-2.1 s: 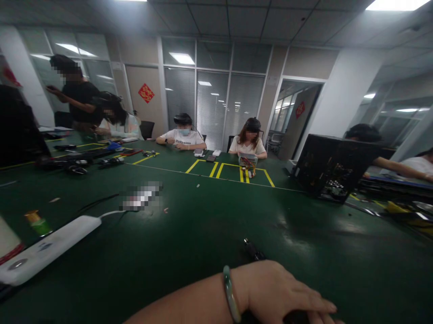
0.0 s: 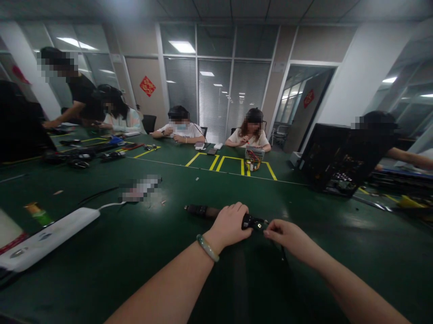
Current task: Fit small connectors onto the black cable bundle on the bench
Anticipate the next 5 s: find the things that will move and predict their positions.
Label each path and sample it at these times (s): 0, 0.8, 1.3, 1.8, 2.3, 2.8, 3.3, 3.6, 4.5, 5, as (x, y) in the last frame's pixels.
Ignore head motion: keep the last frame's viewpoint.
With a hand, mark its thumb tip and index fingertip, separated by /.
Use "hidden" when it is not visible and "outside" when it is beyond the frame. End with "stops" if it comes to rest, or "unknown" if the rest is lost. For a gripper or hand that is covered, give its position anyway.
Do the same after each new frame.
left hand: (251, 229)/(248, 216) (254, 236)/(256, 228) (257, 234)/(258, 231) stops
right hand: (267, 232)/(268, 237) (268, 237)/(267, 239) (269, 237)/(269, 239) (269, 240)/(268, 241) (269, 240)/(267, 242) (267, 237)/(266, 238) stops

